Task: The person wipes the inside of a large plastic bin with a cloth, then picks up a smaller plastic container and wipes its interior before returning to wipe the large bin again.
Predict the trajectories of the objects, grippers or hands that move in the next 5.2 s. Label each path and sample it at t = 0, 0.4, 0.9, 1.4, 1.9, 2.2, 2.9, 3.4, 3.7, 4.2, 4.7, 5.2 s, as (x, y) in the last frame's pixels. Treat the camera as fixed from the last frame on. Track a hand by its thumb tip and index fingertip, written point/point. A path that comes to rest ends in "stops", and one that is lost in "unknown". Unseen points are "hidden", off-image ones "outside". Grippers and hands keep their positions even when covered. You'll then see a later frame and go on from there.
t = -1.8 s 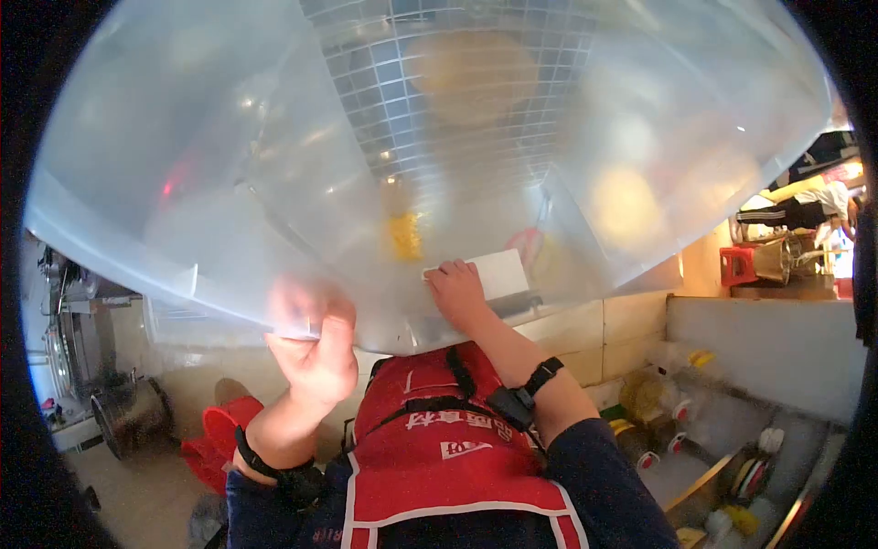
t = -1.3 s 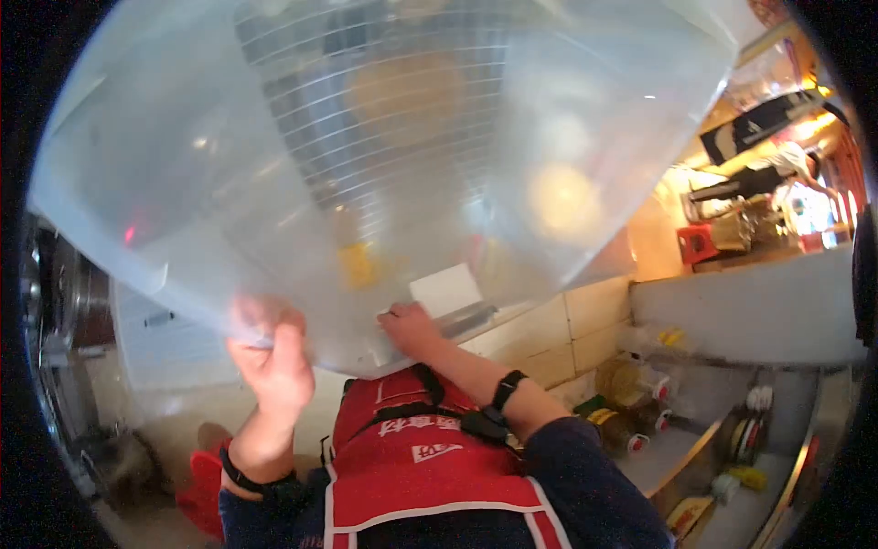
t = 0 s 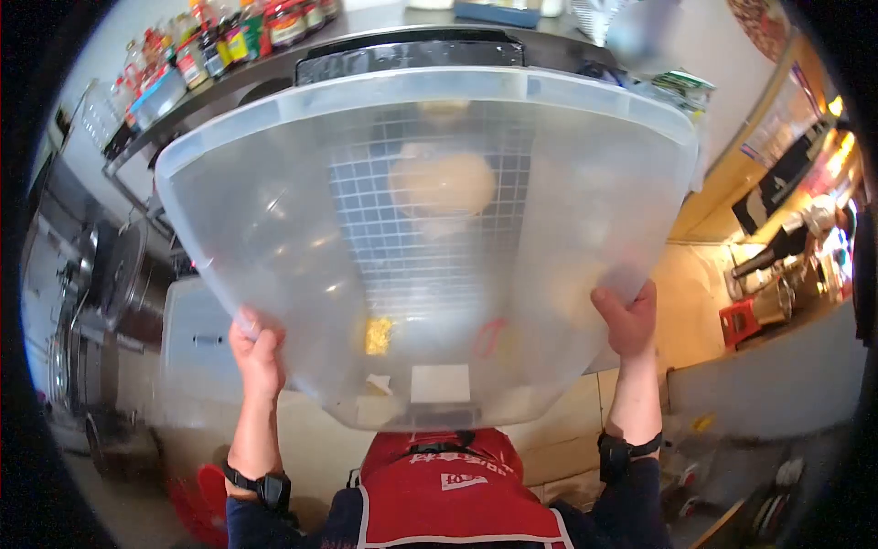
large clear plastic bin: (428, 247) (502, 259) (466, 521) outside outside outside outside outside outside outside (316, 536) (307, 547)
small white wiping cloth: (379, 383) (353, 380) (310, 420) (275, 453) (255, 436) (231, 459) (241, 531) outside outside (277, 542) (342, 518) outside
left hand: (272, 334)/(257, 331) (292, 276)/(280, 262) (406, 344)/(399, 330) (400, 406)/(397, 396) outside unknown
right hand: (593, 301)/(605, 277) (696, 467)/(703, 476) outside outside outside outside (198, 515)/(215, 526) unknown

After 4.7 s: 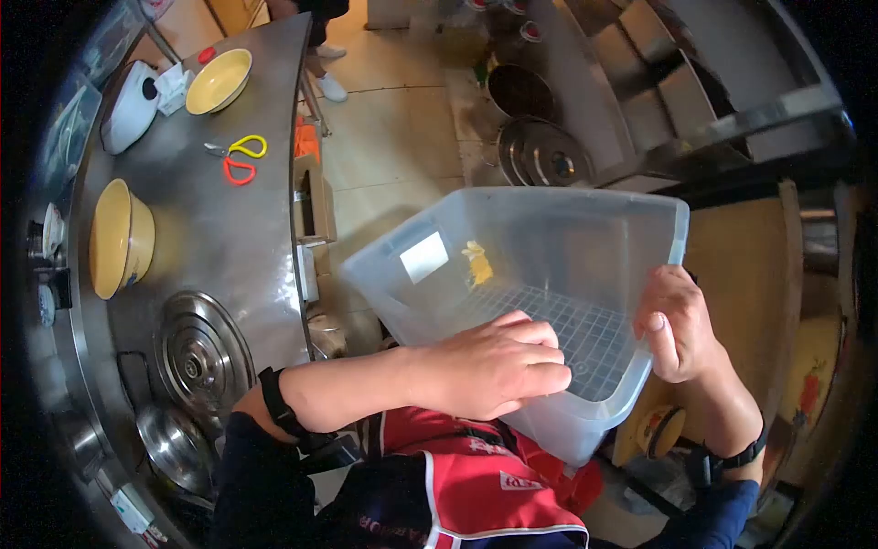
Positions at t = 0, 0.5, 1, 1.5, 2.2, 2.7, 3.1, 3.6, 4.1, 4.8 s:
large clear plastic bin: (528, 295) (562, 322) (506, 411) (480, 376) (456, 377) (490, 361) (514, 348) (552, 327) (449, 374) (482, 332)
small white wiping cloth: (472, 251) (550, 273) hidden hidden hidden hidden hidden (599, 314) (527, 380) (540, 323)
left hand: (525, 400)/(548, 389) (490, 355)/(511, 345) (496, 362)/(480, 345) (535, 344)/(496, 344) (509, 286)/(472, 294) unknown
right hand: (652, 316)/(654, 331) (576, 374)/(583, 351) (553, 383)/(565, 376) (515, 356)/(523, 347) (571, 341)/(571, 327) unknown

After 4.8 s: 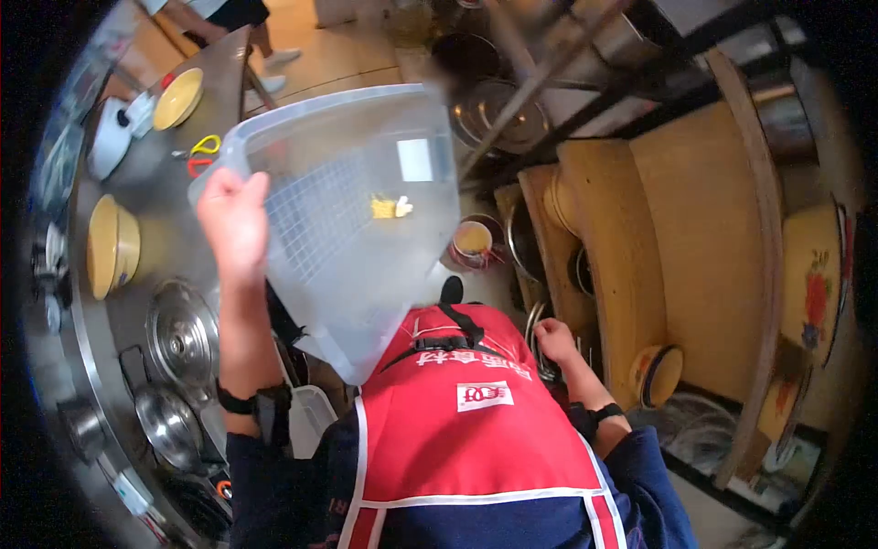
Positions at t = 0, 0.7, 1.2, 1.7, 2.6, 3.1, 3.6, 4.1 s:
large clear plastic bin: (343, 220) (355, 196) (404, 202) (379, 213) (335, 212) (329, 188) (264, 152) (235, 150)
small white wiping cloth: (403, 207) (412, 194) (460, 193) (435, 208) (426, 220) (418, 217) (359, 217) (334, 318)
left hand: (259, 175)/(244, 196) (310, 170)/(295, 186) (304, 167)/(300, 171) (312, 168)/(298, 181) (293, 133)/(266, 148) (253, 418)/(219, 428) (271, 305)/(269, 312) (219, 332)/(194, 324)
right hand: (534, 327)/(537, 328) (548, 289)/(545, 293) (555, 321)/(553, 324) (544, 351)/(542, 352) (386, 89)/(377, 66) (369, 52)/(357, 40) outside outside

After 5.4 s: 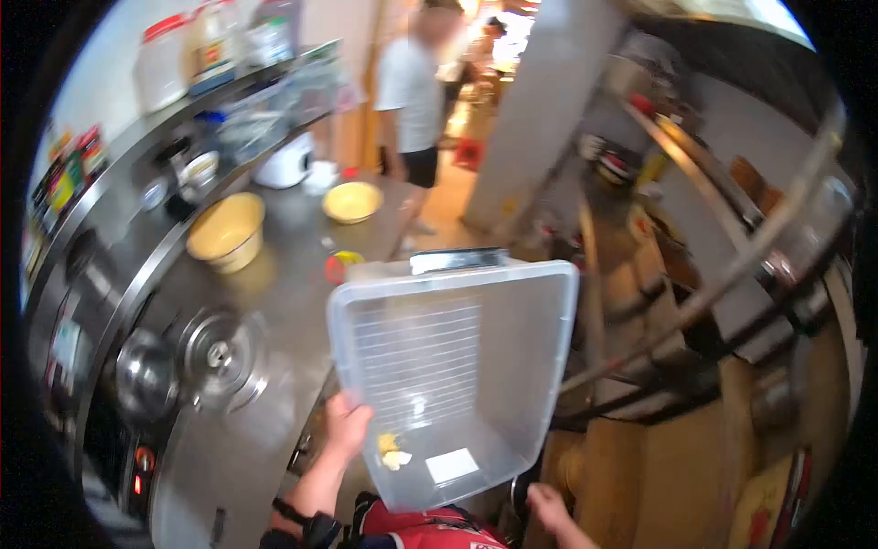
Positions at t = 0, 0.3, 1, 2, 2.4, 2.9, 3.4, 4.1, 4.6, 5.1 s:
large clear plastic bin: (450, 377) (424, 352) (325, 345) (350, 358) (357, 356) (351, 357) (344, 358) (352, 354) (347, 351) (355, 346)
small white wiping cloth: (397, 458) (370, 447) (370, 447) (390, 448) (398, 448) (395, 451) (391, 454) (398, 441) (394, 446) (403, 446)
left hand: (370, 406)/(370, 400) (345, 386)/(342, 380) (266, 394)/(256, 379) (252, 423)/(244, 414) (264, 424)/(253, 409) unknown
right hand: (533, 489)/(530, 490) (496, 547)/(492, 546) (520, 522)/(517, 524) (522, 507)/(520, 510) (519, 497)/(517, 500) unknown

